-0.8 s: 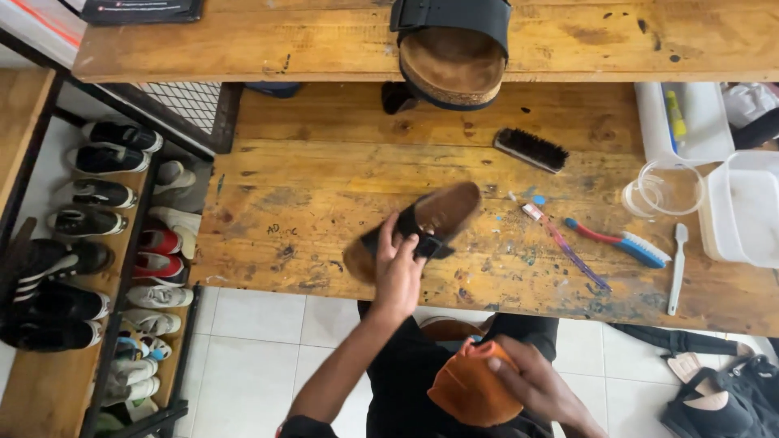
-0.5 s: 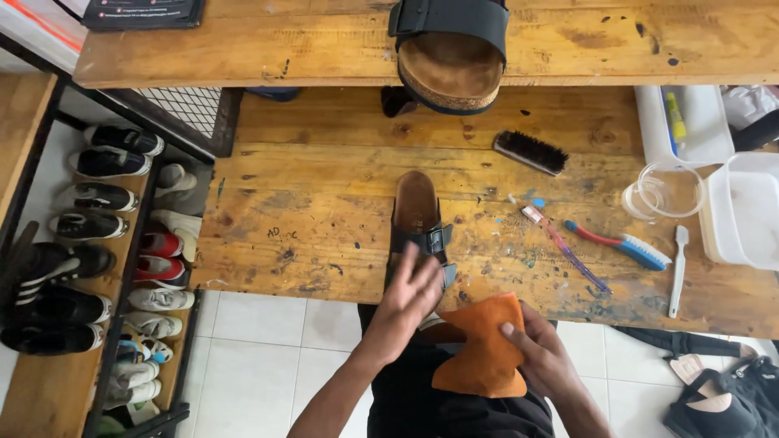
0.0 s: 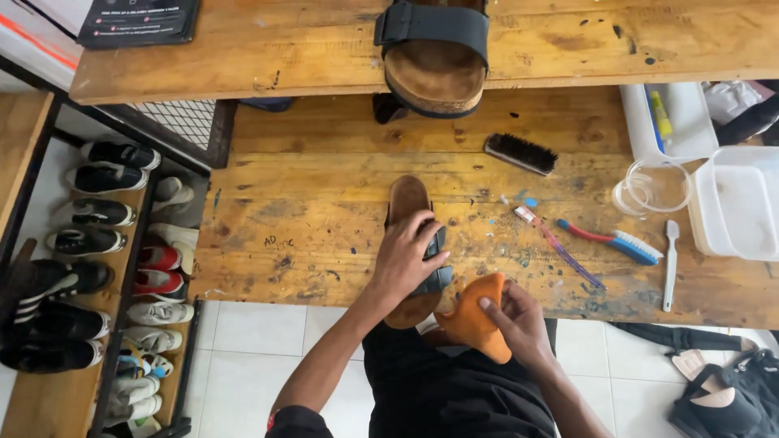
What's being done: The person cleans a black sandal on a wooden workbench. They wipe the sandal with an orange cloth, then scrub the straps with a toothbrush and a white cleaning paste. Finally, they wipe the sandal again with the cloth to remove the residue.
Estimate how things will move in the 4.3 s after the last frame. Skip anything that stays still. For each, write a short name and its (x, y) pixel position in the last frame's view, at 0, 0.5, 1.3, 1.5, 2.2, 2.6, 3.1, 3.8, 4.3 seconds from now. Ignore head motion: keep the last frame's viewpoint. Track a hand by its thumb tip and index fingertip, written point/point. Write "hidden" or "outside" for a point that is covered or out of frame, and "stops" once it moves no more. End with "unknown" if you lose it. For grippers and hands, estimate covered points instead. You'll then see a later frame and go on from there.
orange cloth: (475, 318) (460, 302) (457, 297) (459, 302) (466, 302) (467, 310) (460, 309) (435, 313) (440, 312)
left hand: (446, 252)/(440, 228) (444, 260)/(445, 230) (446, 270)/(444, 226) (445, 269)/(445, 225) (447, 271)/(446, 223) (451, 273)/(444, 220) (427, 301)/(425, 278) (424, 294)/(428, 279) (424, 292)/(436, 277)
right hand: (482, 300)/(481, 295) (445, 255)/(444, 238) (431, 262)/(429, 247) (438, 267)/(440, 258) (458, 266)/(453, 260) (451, 270)/(448, 265) (453, 283)/(447, 286) (442, 293)/(438, 293) (453, 282)/(441, 289)

